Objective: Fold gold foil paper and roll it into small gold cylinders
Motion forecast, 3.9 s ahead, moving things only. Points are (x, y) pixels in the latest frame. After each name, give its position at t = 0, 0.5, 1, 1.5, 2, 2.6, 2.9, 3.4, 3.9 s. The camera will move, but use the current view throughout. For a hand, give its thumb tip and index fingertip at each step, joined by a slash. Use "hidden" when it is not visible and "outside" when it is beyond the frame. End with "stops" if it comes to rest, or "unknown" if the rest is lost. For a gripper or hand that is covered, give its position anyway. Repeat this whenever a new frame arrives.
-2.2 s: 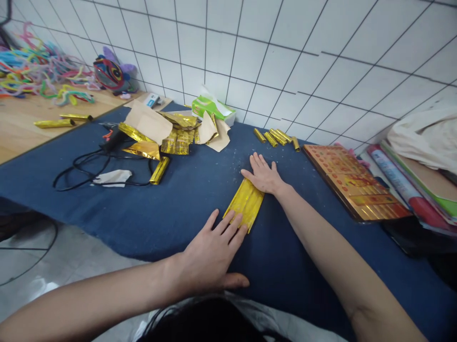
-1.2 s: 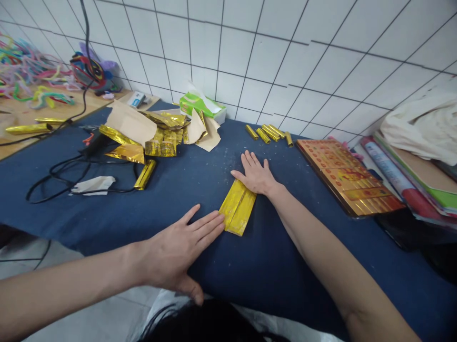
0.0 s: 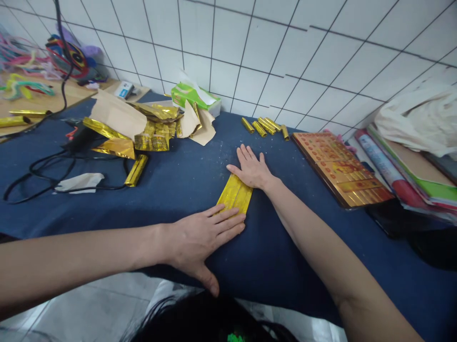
left hand: (219, 294)/(247, 228) (220, 299)/(246, 229) (221, 299)/(247, 228) (219, 333)/(249, 246) (236, 251)/(254, 199) unknown

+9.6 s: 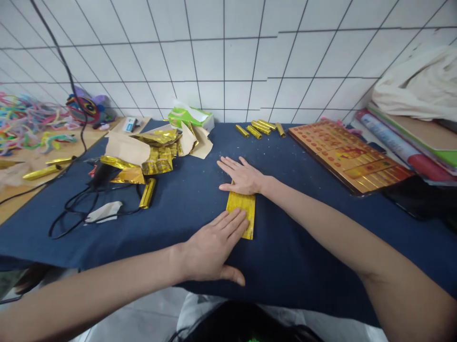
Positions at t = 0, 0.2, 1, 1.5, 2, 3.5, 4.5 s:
right hand: (220, 189)/(217, 163) (220, 182)/(219, 158) (238, 222)/(229, 194) (242, 239)/(228, 193) (242, 239)/(228, 196) unknown

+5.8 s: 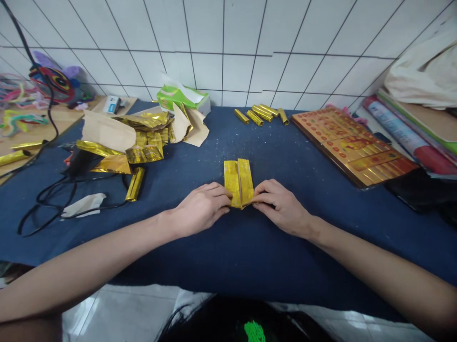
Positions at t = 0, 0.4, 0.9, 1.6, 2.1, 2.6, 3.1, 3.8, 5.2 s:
folded gold foil sheet: (239, 183) (239, 182) (239, 182) (240, 182) (241, 182) (242, 183) (242, 183) (241, 183) (246, 190)
left hand: (229, 209)/(231, 209) (227, 200)/(230, 202) (233, 205)/(230, 203) (233, 201)/(224, 204) (233, 197)/(222, 204) (233, 200)/(220, 203) (236, 202)/(242, 199) (246, 240)/(247, 203) (229, 217)/(232, 196)
right hand: (254, 203)/(247, 205) (253, 197)/(258, 205) (253, 197)/(257, 203) (254, 196)/(257, 204) (255, 195)/(259, 204) (254, 197)/(262, 205) (252, 198)/(260, 197) (257, 200)/(255, 198) (240, 260)/(237, 216)

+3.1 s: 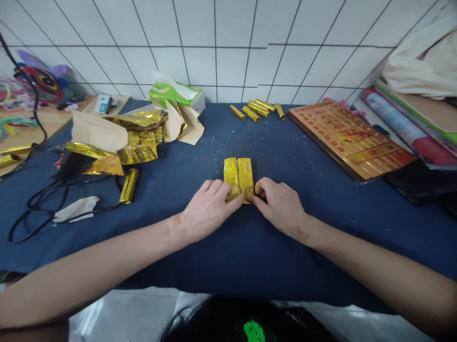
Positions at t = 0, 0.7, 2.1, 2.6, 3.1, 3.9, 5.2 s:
folded gold foil sheet: (239, 181) (238, 181) (243, 188) (246, 190) (252, 193) (248, 194) (247, 197)
left hand: (233, 200)/(239, 197) (244, 238)/(244, 201) (226, 216)/(229, 195) (231, 215)/(232, 193) (228, 205)/(238, 189) (229, 204)/(239, 188) (234, 207)/(240, 188)
right hand: (250, 195)/(258, 195) (254, 198)/(252, 196) (238, 260)/(234, 215) (235, 285)/(231, 225) (235, 291)/(226, 236) (251, 196)/(244, 188) (252, 199)/(252, 201)

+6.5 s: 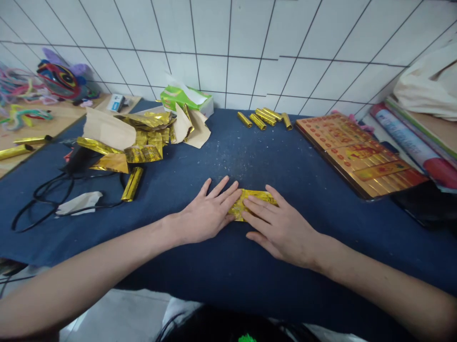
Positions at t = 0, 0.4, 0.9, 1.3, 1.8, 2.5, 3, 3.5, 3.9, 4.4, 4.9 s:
folded gold foil sheet: (252, 205) (254, 205) (254, 205) (254, 208) (247, 207) (241, 213) (238, 205) (235, 198) (235, 199) stops
left hand: (233, 215)/(241, 193) (230, 215)/(241, 185) (231, 240)/(238, 204) (230, 238)/(237, 204) (227, 206)/(226, 185) (241, 181)/(235, 186) (232, 175)/(224, 182) (225, 170)/(220, 176) (225, 179)/(223, 177) (228, 204)/(234, 191) (226, 210)/(228, 194)
right hand: (249, 233)/(238, 215) (236, 271)/(231, 219) (237, 275)/(233, 223) (234, 183)/(237, 186) (239, 177)/(241, 183) (247, 176)/(254, 194) (251, 172)/(255, 192) (243, 175)/(254, 192) (243, 183)/(249, 192) (246, 195)/(234, 188) (245, 208)/(237, 188)

